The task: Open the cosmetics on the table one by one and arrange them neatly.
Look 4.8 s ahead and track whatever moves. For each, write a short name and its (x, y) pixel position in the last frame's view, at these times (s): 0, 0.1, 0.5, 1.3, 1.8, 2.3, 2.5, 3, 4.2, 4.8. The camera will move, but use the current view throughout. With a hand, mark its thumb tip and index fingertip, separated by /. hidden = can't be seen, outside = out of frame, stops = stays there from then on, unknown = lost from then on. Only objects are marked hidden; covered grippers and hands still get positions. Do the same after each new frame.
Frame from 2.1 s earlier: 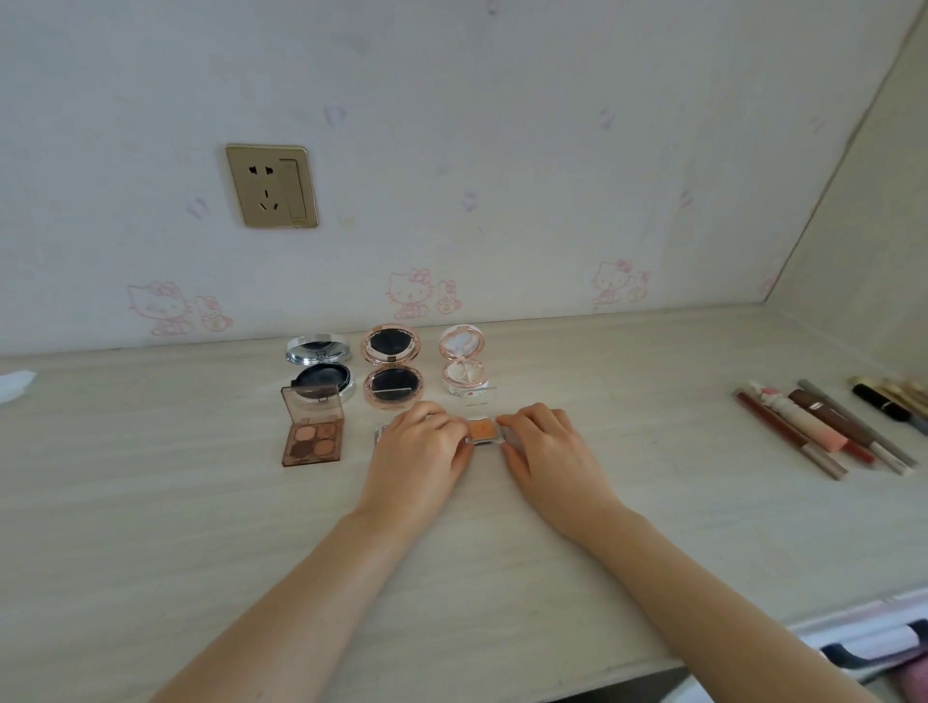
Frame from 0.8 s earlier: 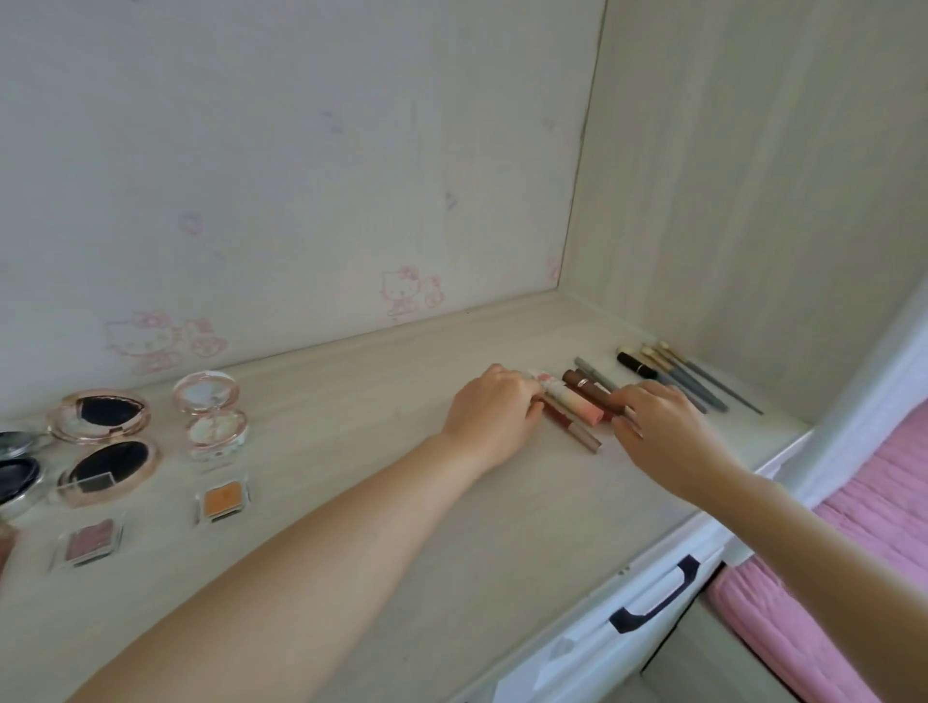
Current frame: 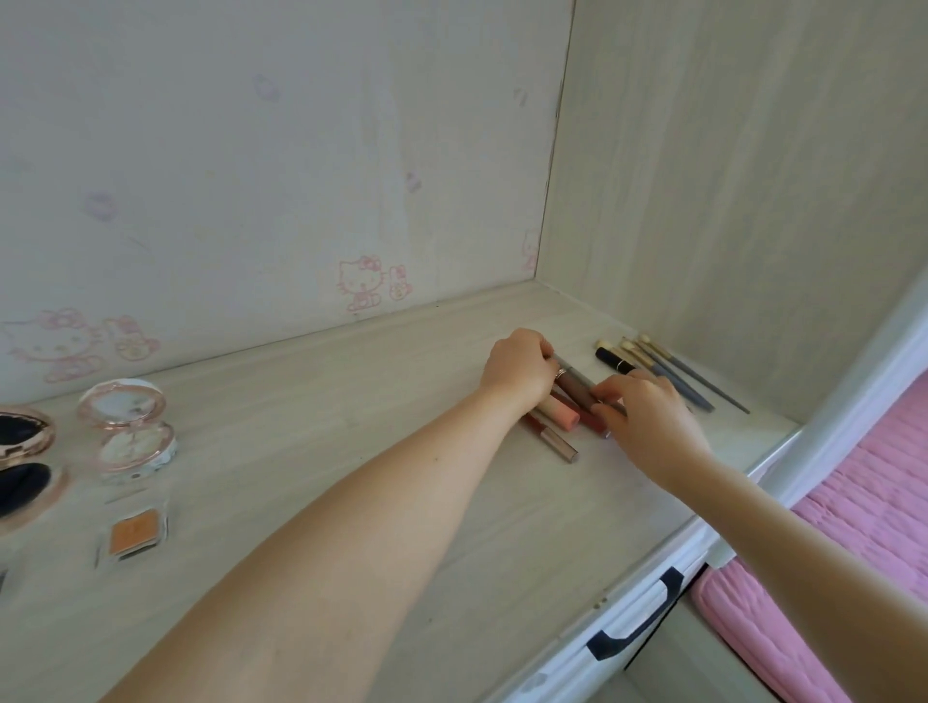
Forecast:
brown lipstick with rose-gold tube: (561, 377) (559, 361) (570, 341) (251, 480) outside outside hidden hidden outside outside
brown lipstick cap: (580, 394) (579, 385) (593, 364) (306, 463) outside outside outside outside outside outside
left hand: (548, 359)/(549, 350) (551, 352)/(556, 341) (569, 338)/(568, 319) (225, 451)/(251, 487) outside outside outside outside outside outside
right hand: (597, 401)/(592, 391) (597, 402)/(593, 393) (609, 372)/(599, 368) (326, 412)/(307, 455) (19, 574)/outside outside outside outside outside outside

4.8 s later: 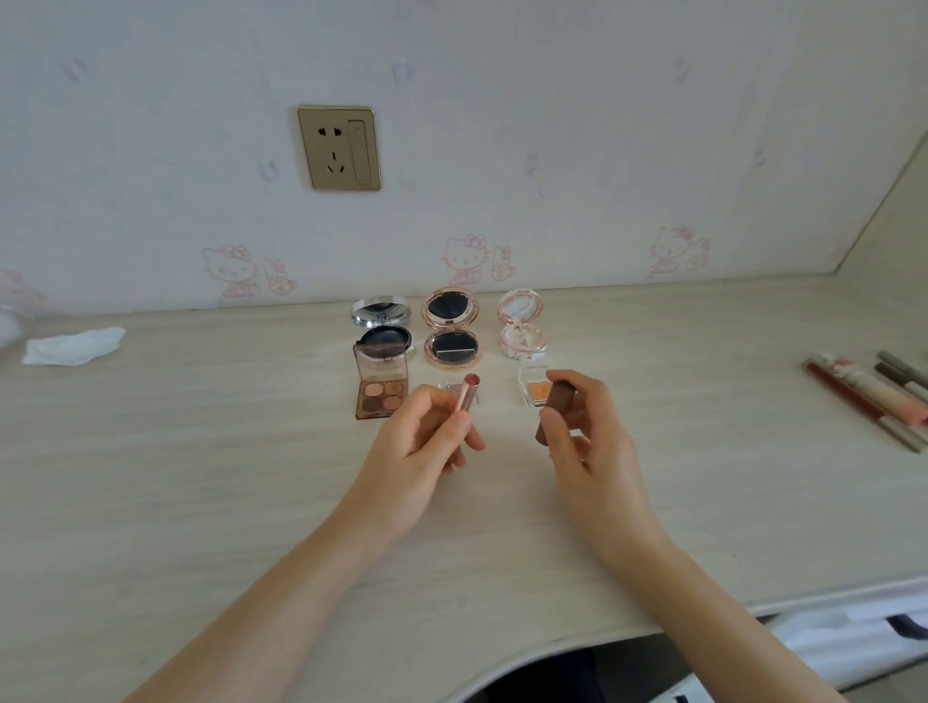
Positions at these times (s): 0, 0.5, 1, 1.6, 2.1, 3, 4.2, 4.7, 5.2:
brown lipstick with rose-gold tube: (464, 400) (551, 381) (591, 311) (575, 314) (570, 305) hidden (569, 308) stops
brown lipstick cap: (555, 410) (608, 371) (625, 331) (598, 320) (586, 314) hidden (587, 314) stops
left hand: (464, 414)/(469, 421) (563, 378)/(556, 377) (597, 312)/(590, 304) (569, 312)/(570, 310) (563, 307)/(564, 302) (658, 290)/(654, 278) outside outside (926, 318)/(921, 305)
right hand: (544, 413)/(546, 381) (606, 376)/(603, 358) (621, 339)/(620, 320) (590, 335)/(593, 315) (584, 326)/(584, 316) (716, 351)/(709, 331) outside outside outside

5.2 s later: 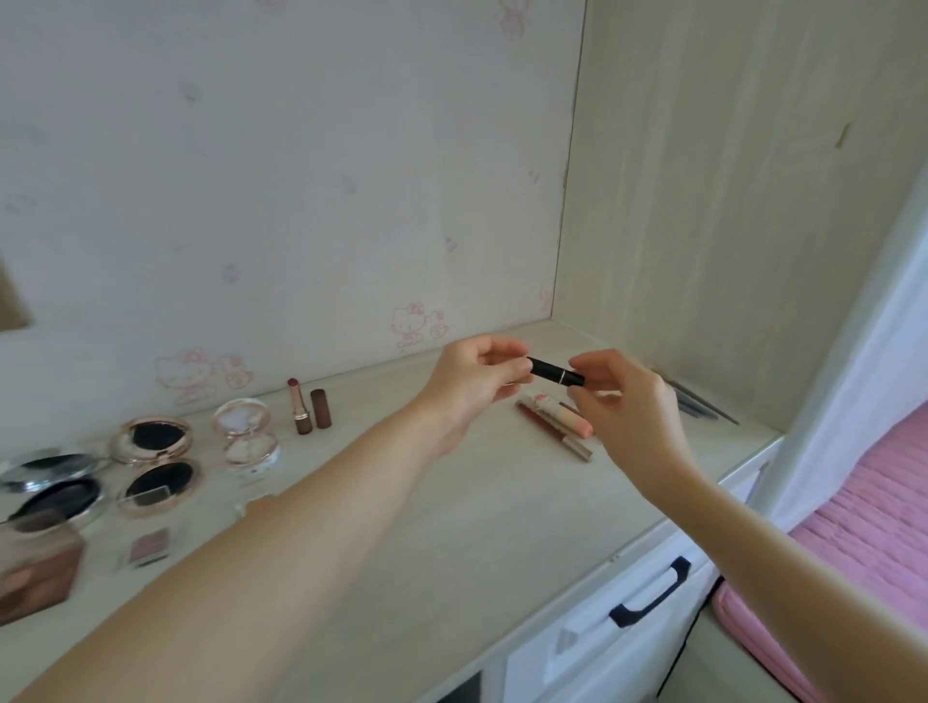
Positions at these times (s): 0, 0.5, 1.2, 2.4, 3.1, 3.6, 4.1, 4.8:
black lipstick: (574, 380) (373, 479) (81, 601) (75, 624) (69, 635) (64, 644) (40, 619) (33, 599)
black lipstick cap: (545, 370) (343, 451) (88, 551) (118, 599) (111, 616) (97, 628) (145, 577) (139, 589)
left hand: (525, 367)/(525, 356) (328, 460)/(344, 438) (85, 559)/(114, 544) (97, 630)/(98, 604) (82, 636)/(88, 636) (101, 639)/(56, 654) (44, 623)/(40, 618) (46, 593)/(53, 601)
right hand: (575, 390)/(570, 367) (368, 483)/(373, 471) (79, 609)/(78, 608) (137, 591)/(112, 587) (116, 623)/(111, 599) (120, 620)/(105, 604) (164, 586)/(141, 564) (149, 597)/(137, 580)

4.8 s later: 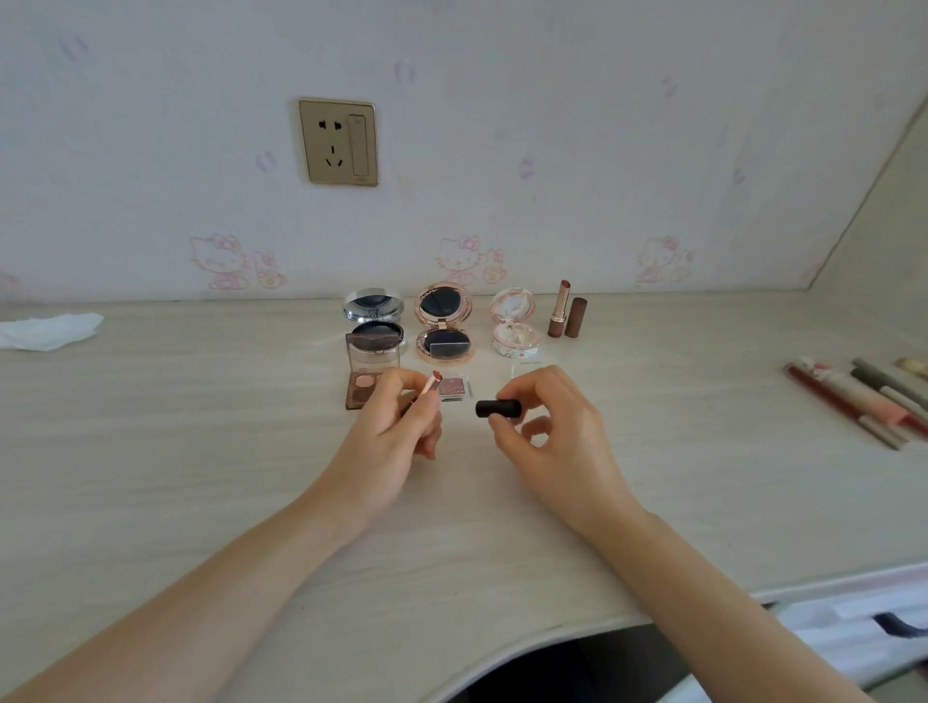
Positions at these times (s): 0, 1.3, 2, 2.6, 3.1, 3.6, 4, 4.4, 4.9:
black lipstick: (425, 390) (570, 342) (568, 337) stops
black lipstick cap: (499, 409) (596, 341) (589, 337) stops
peach-pink lip gloss tube: (874, 403) (874, 403) (874, 403) (874, 403) (874, 403) (874, 403) (868, 405) (897, 369) outside
white bunny-shaped lip gloss cap with applicator: (822, 373) (822, 373) (822, 373) (822, 373) (822, 373) (822, 373) (833, 375) (865, 336) (913, 265)
left hand: (434, 388)/(437, 396) (576, 329)/(566, 323) (567, 328)/(561, 321) (575, 290)/(571, 284) (711, 365)/(709, 363) (816, 363)/(800, 353) (825, 363)/(799, 349) (865, 330)/(843, 310) (924, 252)/(902, 254)
right hand: (496, 419)/(499, 402) (593, 347)/(592, 338) (595, 345)/(588, 335) (635, 354)/(629, 330) (806, 407)/(795, 386) (911, 400)/(907, 391) (888, 397)/(881, 388) (925, 373)/outside outside

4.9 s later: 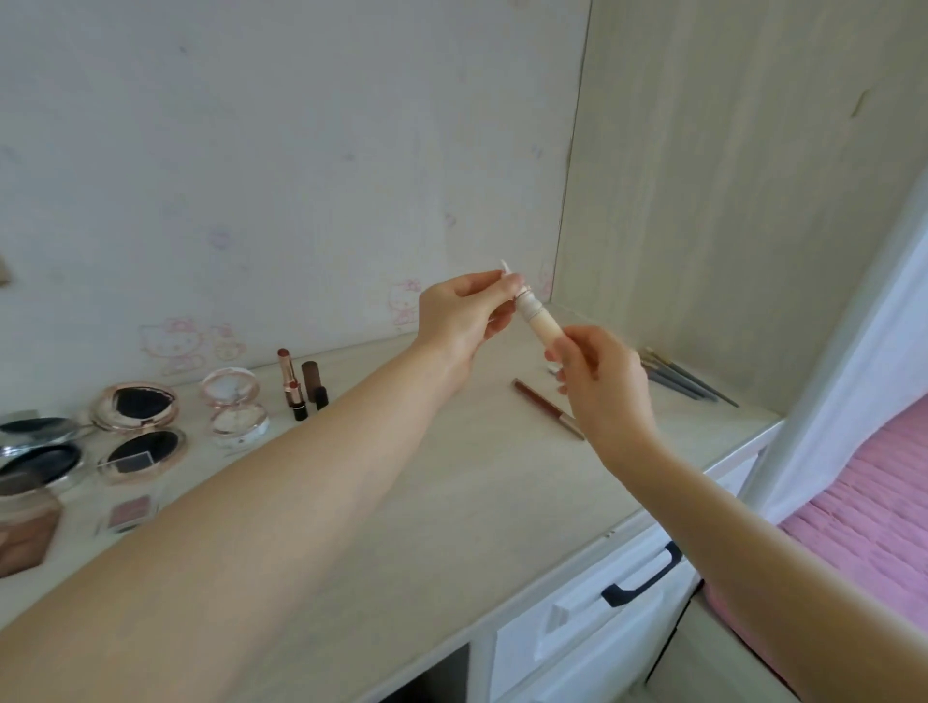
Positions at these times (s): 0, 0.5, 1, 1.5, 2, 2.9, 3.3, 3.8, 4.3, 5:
peach-pink lip gloss tube: (550, 330) (401, 374) (121, 477) outside outside outside outside (14, 586) (5, 587) (11, 581)
white bunny-shaped lip gloss cap with applicator: (521, 294) (368, 305) (115, 366) (22, 489) (105, 497) (100, 506) (96, 504) (118, 505) (109, 504) (103, 497)
left hand: (521, 284)/(516, 285) (395, 355)/(399, 334) (141, 456)/(166, 436) outside/(17, 541) (34, 595)/(5, 572) (14, 595)/(38, 560) (25, 594)/(44, 570) (37, 596)/(46, 575) (34, 596)/(42, 575) (18, 591)/(38, 574)
right hand: (564, 336)/(550, 339) (424, 378)/(391, 389) (149, 471)/(107, 478) outside/(18, 516) (46, 532)/(54, 529) (31, 545)/(62, 482) (36, 551)/(53, 497) (60, 546)/(91, 487) (41, 553)/(86, 483) (72, 539)/(104, 470)

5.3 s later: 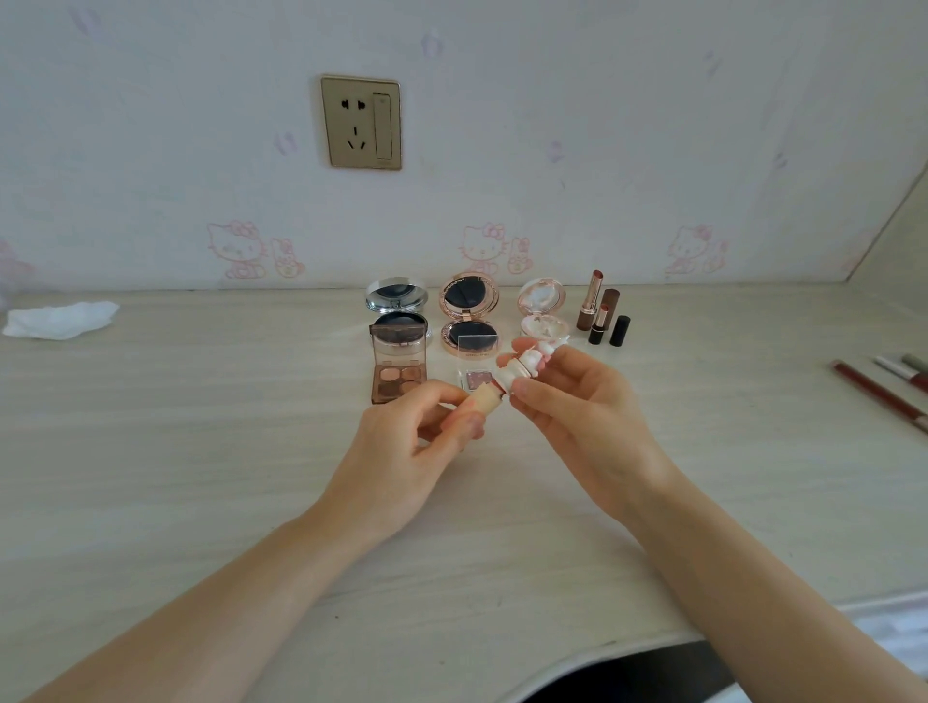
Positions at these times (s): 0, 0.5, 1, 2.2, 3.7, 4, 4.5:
peach-pink lip gloss tube: (477, 404) (481, 406) (486, 404) (678, 404) (646, 414) stops
white bunny-shaped lip gloss cap with applicator: (528, 362) (536, 356) (541, 343) (673, 320) (606, 361) stops
left hand: (477, 415)/(481, 410) (479, 415)/(485, 411) (482, 412)/(492, 402) (703, 428)/(716, 393) (663, 431)/(672, 407) (682, 418)/(689, 394) (840, 410)/(847, 402)
right hand: (511, 385)/(510, 350) (513, 374)/(513, 351) (526, 378)/(524, 336) (662, 334)/(656, 330) (629, 351)/(630, 365) (727, 372)/(714, 364) (923, 422)/(905, 406)

